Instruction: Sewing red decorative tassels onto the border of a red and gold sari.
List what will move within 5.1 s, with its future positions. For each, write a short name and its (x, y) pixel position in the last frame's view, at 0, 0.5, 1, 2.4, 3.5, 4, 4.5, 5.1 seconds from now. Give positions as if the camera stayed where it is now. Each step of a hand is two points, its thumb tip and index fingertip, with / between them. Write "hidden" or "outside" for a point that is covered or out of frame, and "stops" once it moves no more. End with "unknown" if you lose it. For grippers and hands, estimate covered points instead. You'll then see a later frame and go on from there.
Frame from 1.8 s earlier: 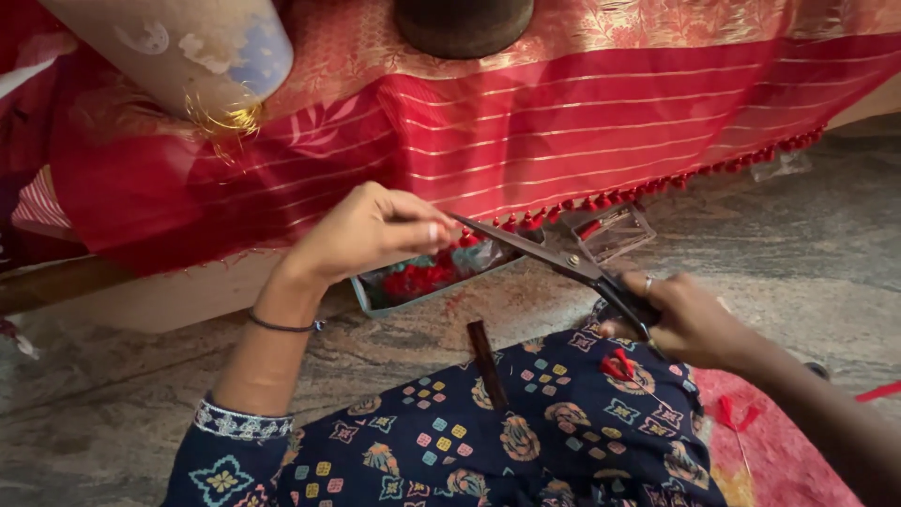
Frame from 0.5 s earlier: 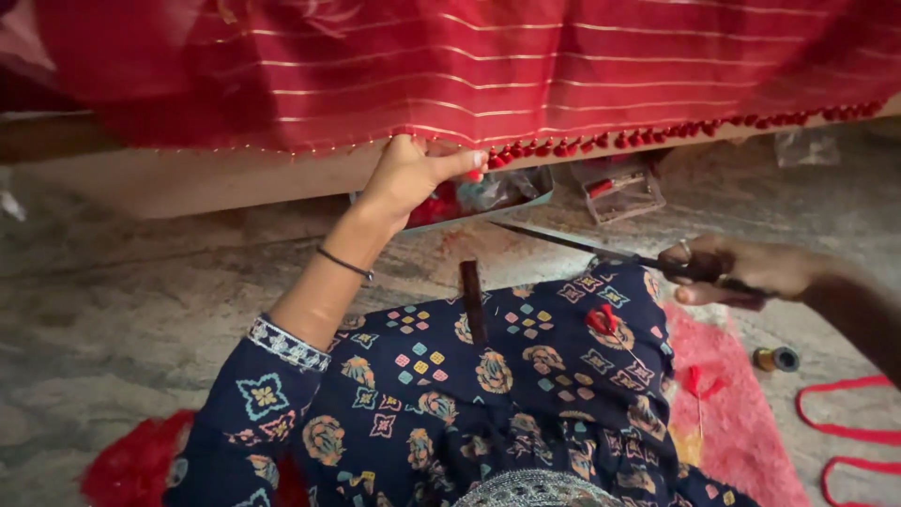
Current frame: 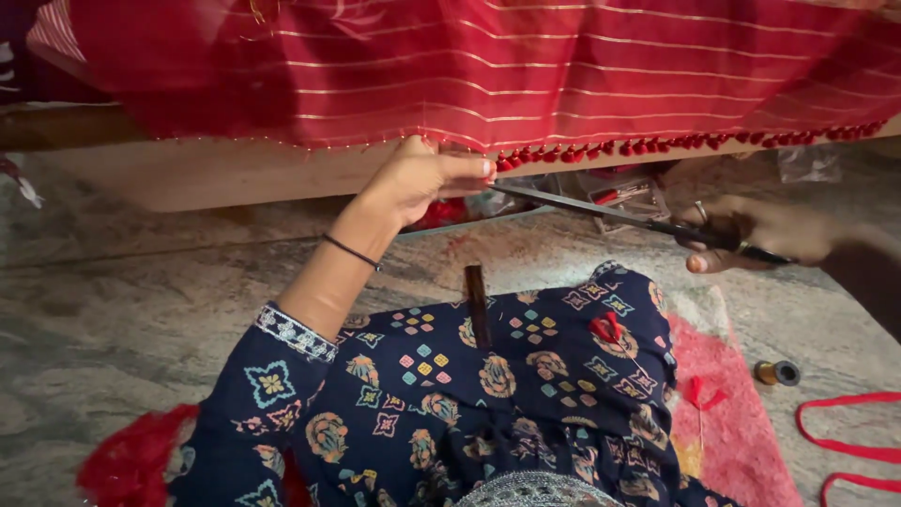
large black-handled scissors: (641, 223) (633, 208) (636, 202) (633, 206) (642, 207) (650, 216) (642, 201) (651, 209)
left hand: (485, 166)/(486, 153) (488, 165)/(490, 158) (492, 162)/(493, 157) (492, 168)/(493, 164) (495, 168)/(499, 162) (497, 163)/(499, 158) (503, 161)/(505, 156) (501, 163)/(504, 163)
right hand: (716, 259)/(698, 226) (675, 254)/(677, 220) (682, 248)/(685, 202) (680, 251)/(682, 223) (675, 257)/(692, 229) (693, 259)/(708, 237) (714, 248)/(688, 201) (708, 253)/(688, 219)

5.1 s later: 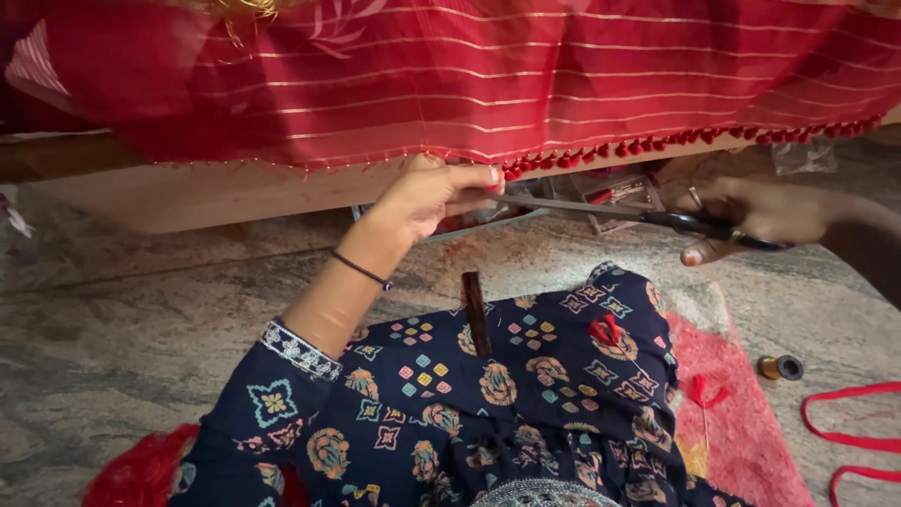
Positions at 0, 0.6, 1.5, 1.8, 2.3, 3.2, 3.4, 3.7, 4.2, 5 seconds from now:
large black-handled scissors: (641, 214) (632, 207) (637, 318) (569, 412) (575, 472) (555, 451) (555, 451) (555, 451) (555, 451) hidden
red and gold sari with tassels: (467, 82) (469, 80) (474, 77) (480, 81) (488, 83) (471, 84) (483, 81) (493, 85) (514, 77) (540, 82)
left hand: (491, 173)/(495, 173) (490, 170)/(492, 167) (458, 130)/(474, 131) (493, 171)/(491, 160) (500, 184)/(503, 159) (491, 208)/(475, 179) (495, 221)/(464, 168) (478, 201)/(471, 153) (528, 210)/(546, 193) (560, 203)/(568, 195)
right hand: (700, 255)/(679, 221) (680, 257)/(689, 225) (660, 360)/(675, 346) (596, 460)/(587, 437) (622, 470)/(621, 473) (498, 194)/(482, 194) (510, 195)/(493, 206) (520, 204)/(503, 212) (548, 211)/(539, 217) unknown

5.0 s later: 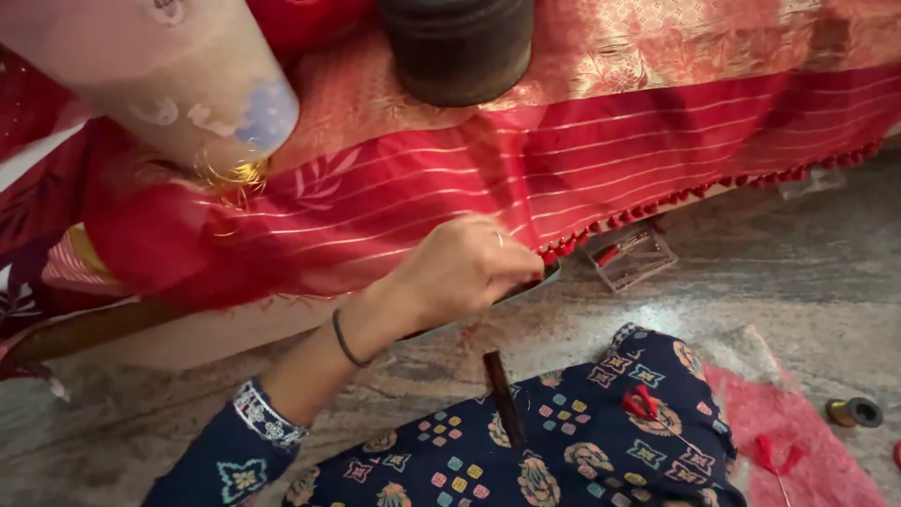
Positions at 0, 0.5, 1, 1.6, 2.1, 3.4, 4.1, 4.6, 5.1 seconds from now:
large black-handled scissors: hidden hidden (610, 504) (588, 275) (559, 271) (546, 262) (556, 256) (556, 238) (554, 246)
red and gold sari with tassels: (479, 169) (466, 162) (434, 166) (429, 162) (434, 161) (426, 163) (422, 163) (411, 162) (414, 163)
left hand: (522, 272)/(529, 262) (518, 234)/(523, 238) (463, 216)/(473, 212) (437, 240)/(449, 229) (431, 247)/(441, 238) (421, 240)/(435, 232) (418, 247)/(430, 239) (411, 249)/(422, 242) (416, 251)/(422, 239)

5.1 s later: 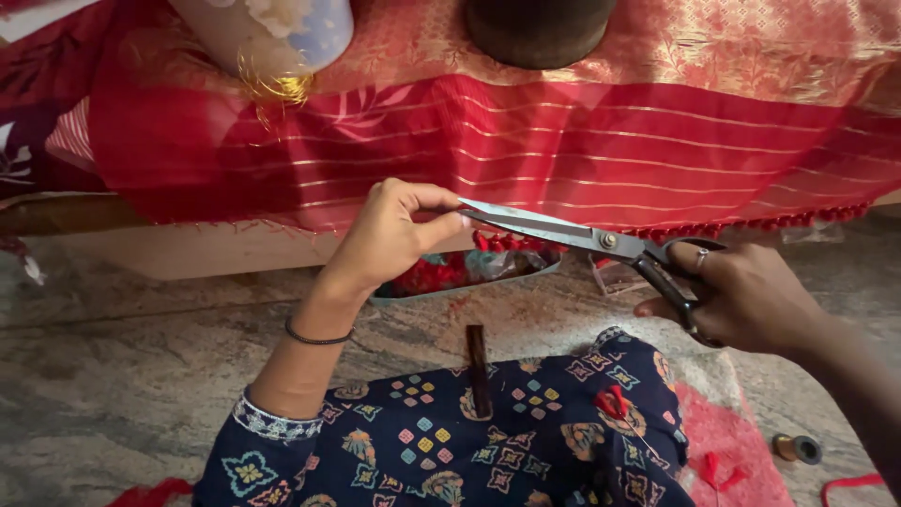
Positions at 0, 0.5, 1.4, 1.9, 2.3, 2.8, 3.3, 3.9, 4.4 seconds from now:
large black-handled scissors: (608, 241) (620, 234) (621, 323) (630, 343) (633, 307) (638, 282) (632, 282) outside (572, 500)
red and gold sari with tassels: (486, 127) (486, 127) (485, 129) (495, 137) (489, 130) (489, 133) (491, 129) (497, 126) (511, 140)
left hand: (465, 218)/(473, 208) (467, 214)/(477, 209) (482, 202)/(484, 196) (500, 229)/(504, 222) (489, 232)/(495, 227) (488, 240)/(492, 233) (495, 237)/(500, 228) (503, 222)/(504, 202) (499, 219)/(501, 209)
right hand: (641, 312)/(677, 284) (650, 309)/(686, 287) (651, 392)/(656, 375) (671, 399)/(677, 385) (689, 358)/(691, 336) (717, 314)/(696, 270) (687, 327)/(687, 292) outside outside

